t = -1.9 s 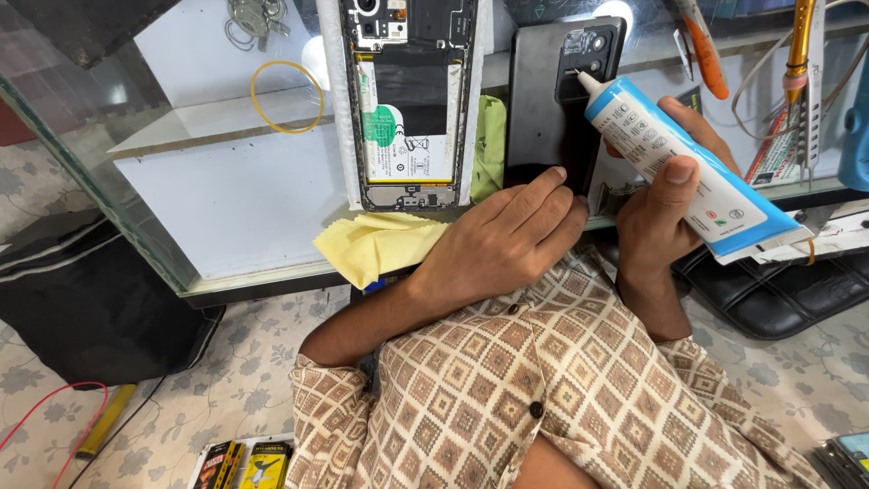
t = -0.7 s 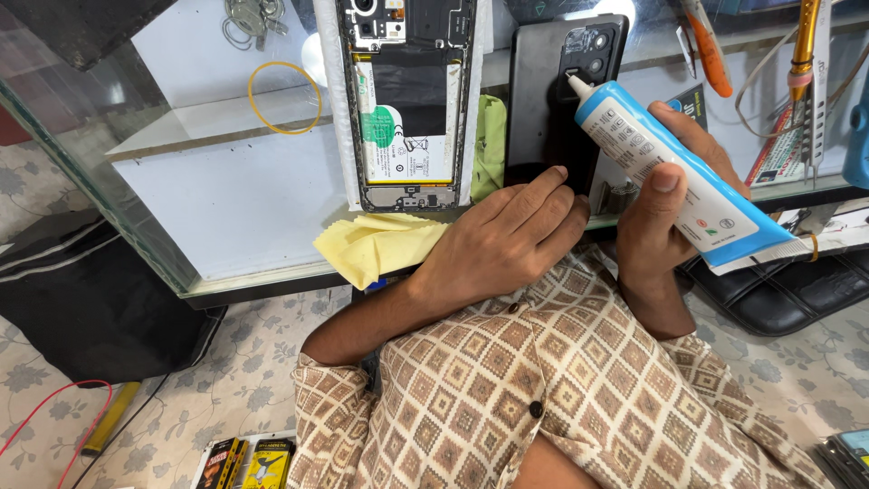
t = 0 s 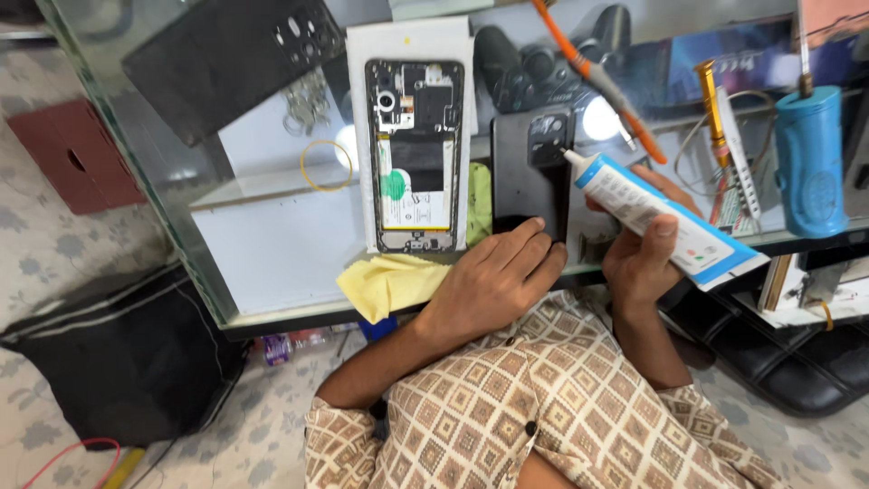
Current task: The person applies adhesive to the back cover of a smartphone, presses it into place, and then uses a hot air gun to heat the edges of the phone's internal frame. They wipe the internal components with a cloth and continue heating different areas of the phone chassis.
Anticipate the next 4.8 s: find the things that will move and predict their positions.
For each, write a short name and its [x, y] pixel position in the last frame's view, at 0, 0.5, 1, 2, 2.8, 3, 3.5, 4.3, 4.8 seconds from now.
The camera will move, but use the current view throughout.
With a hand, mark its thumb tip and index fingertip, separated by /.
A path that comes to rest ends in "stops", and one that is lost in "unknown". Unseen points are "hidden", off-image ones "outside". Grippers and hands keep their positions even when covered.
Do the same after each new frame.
blue and white glue tube: [663, 220] [690, 225] [676, 259] [699, 273] [680, 104] [658, 82] [640, 190] stops
black phone back cover: [531, 177] [507, 206] [507, 206] [507, 206] [507, 206] [507, 206] [507, 206] [543, 200] [527, 234]
small white pin cap: hidden [506, 247] [526, 267] [528, 260] [596, 227] [611, 220] [658, 198] stops
left hand: [540, 269]/[553, 247] [528, 264]/[526, 230] [546, 309]/[550, 287] [559, 310]/[562, 295] [395, 245]/[388, 230] [392, 241]/[388, 228] [497, 210]/[490, 200] [498, 222]/[499, 202] [511, 224]/[510, 207]
right hand: [673, 225]/[647, 180] [744, 216]/[681, 203] [748, 241]/[652, 242] [759, 258]/[680, 243] [623, 105]/[688, 109] [614, 92]/[695, 57] [489, 275]/[569, 186] [508, 270]/[626, 213] [503, 273]/[580, 227]

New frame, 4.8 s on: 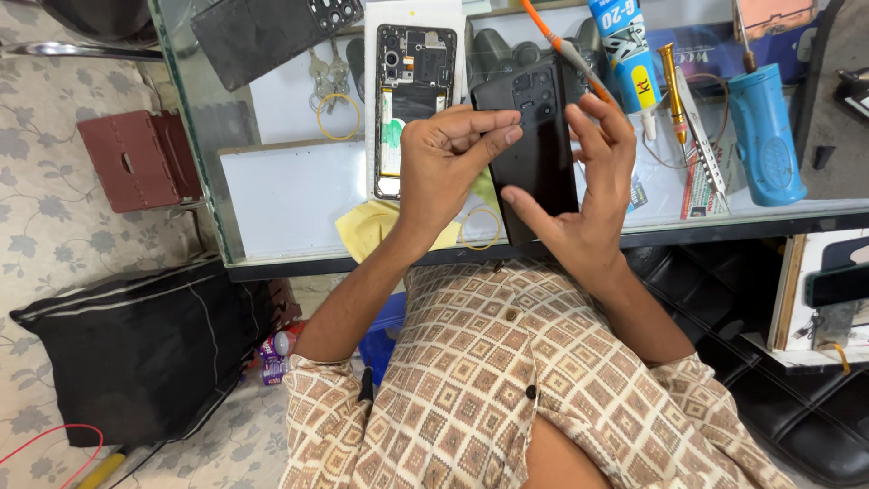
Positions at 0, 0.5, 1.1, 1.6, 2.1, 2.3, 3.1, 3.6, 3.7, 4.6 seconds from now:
black phone back cover: [530, 152] [530, 167] [520, 170] [517, 154] [515, 155] [517, 154] [524, 144] [526, 145] [529, 147] [527, 182]
left hand: [515, 135]/[514, 118] [524, 145]/[524, 125] [518, 149]/[503, 138] [514, 146]/[510, 109] [517, 148]/[511, 110] [519, 148]/[511, 110] [528, 159]/[516, 123] [530, 168]/[521, 132] [528, 169]/[524, 133] [526, 178]/[520, 152]
right hand: [507, 189]/[574, 117] [535, 146]/[546, 128] [554, 137]/[563, 130] [537, 136]/[542, 136] [536, 138]/[541, 136] [534, 138]/[541, 136] [538, 143]/[548, 131] [540, 146]/[575, 114] [541, 144]/[606, 83] [555, 178]/[595, 113]

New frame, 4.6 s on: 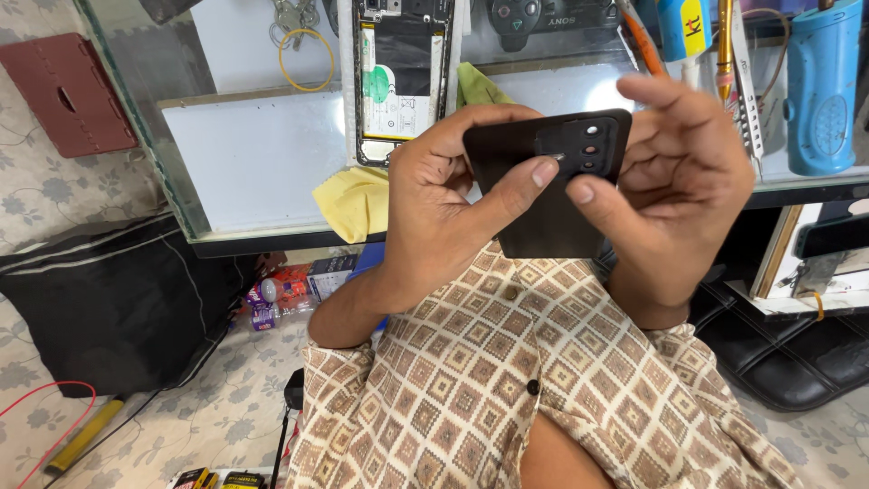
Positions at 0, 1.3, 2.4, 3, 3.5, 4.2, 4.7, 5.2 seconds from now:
black phone back cover: [547, 183] [554, 205] [531, 203] [510, 213] [504, 207] [632, 132] [624, 92] [651, 81]
opened phone with exposed battery: [403, 71] [403, 71] [403, 71] [403, 71] [403, 71] [403, 71] [443, 72] [471, 67]
white foam pad: [403, 71] [403, 71] [403, 71] [403, 71] [403, 71] [403, 71] [436, 72] [464, 67]
left hand: [544, 172]/[537, 135] [561, 211]/[553, 174] [540, 213]/[540, 188] [491, 185]/[497, 165] [479, 180]/[482, 150] [395, 137]/[326, 98] [392, 114]/[370, 76] [431, 134]/[414, 87]
right hand: [578, 169]/[639, 83] [583, 209]/[609, 177] [559, 219]/[583, 194] [589, 255]/[497, 204] [594, 229]/[490, 209] [676, 214]/[577, 133] [672, 149]/[593, 89] [601, 130]/[683, 64]

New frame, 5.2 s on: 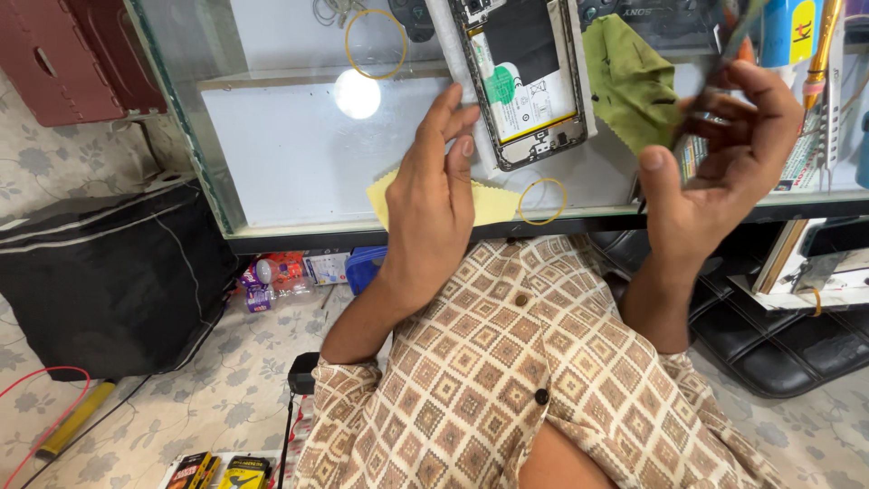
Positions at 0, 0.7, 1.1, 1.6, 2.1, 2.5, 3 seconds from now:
blue and white glue tube: [789, 30] [789, 30] [739, 84] [624, 208] [488, 134] [653, 81] [569, 42]
black phone back cover: [706, 95] [663, 96] stops
small white pin cap: hidden hidden hidden [537, 217] [500, 184] hidden hidden
left hand: [465, 137]/[451, 86] [401, 112]/[376, 74] [413, 143]/[389, 110] [529, 241]/[543, 215] [471, 201]/[481, 161] [490, 132]/[487, 79] [473, 114]/[474, 118]
right hand: [650, 145]/[739, 78] [732, 101]/[808, 65] unknown

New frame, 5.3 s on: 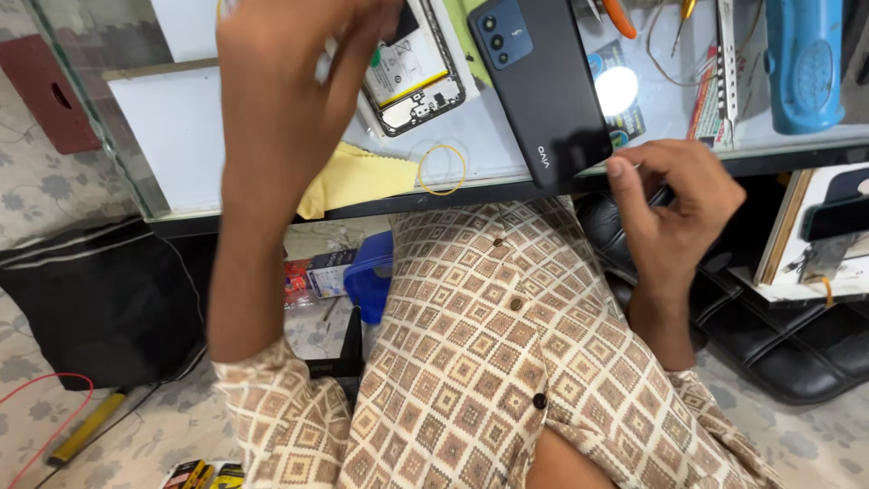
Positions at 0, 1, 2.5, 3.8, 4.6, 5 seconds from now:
opened phone with exposed battery: [405, 57] [405, 57] [472, 20] [466, 19] [466, 12] [464, 26]
blue rotary tool with metal rod: [805, 57] [840, 38] [574, 223] [578, 218] [577, 202] [570, 192]
white foam pad: [405, 57] [405, 57] [466, 19] [461, 18] [461, 11] [459, 25]
left hand: [372, 52]/[375, 55] [471, 167]/[497, 157] [488, 136]/[504, 72] [480, 111]/[521, 91] [479, 112]/[522, 94] [484, 122]/[518, 99]
right hand: [614, 154]/[623, 160] [788, 76]/[845, 34] [574, 234]/[580, 161] [571, 231]/[581, 160] [569, 218]/[581, 137] [563, 215]/[576, 130]

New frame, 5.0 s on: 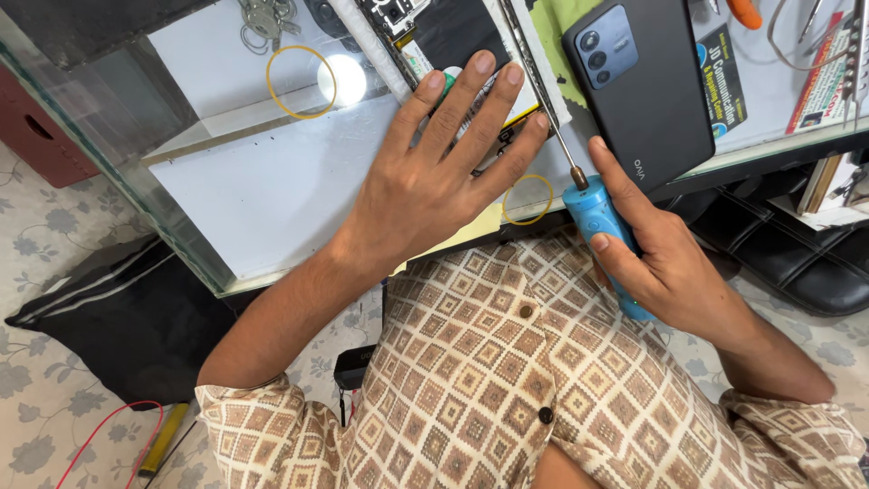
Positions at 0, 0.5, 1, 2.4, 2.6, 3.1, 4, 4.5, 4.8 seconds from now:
opened phone with exposed battery: [462, 57] [474, 84] [406, 29] [453, 125] [453, 125] [445, 95] [441, 97] [439, 96] [432, 100]
blue rotary tool with metal rod: [608, 247] [627, 244] [658, 252] [635, 246] [643, 205] [669, 157] [722, 108] [702, 104] [679, 112]
white foam pad: [455, 57] [470, 84] [394, 28] [451, 126] [451, 126] [437, 97] [434, 100] [431, 98] [425, 103]
left hand: [494, 147]/[531, 119] [501, 97]/[512, 57] [502, 68]/[470, 66] unknown
right hand: [594, 238]/[601, 140] [622, 240]/[645, 145] [661, 243]/[683, 149] [627, 269]/[624, 200] [652, 232]/[642, 157] [655, 173]/[646, 118] [700, 151]/[680, 87] [697, 125]/[663, 72] [665, 140]/[643, 84]

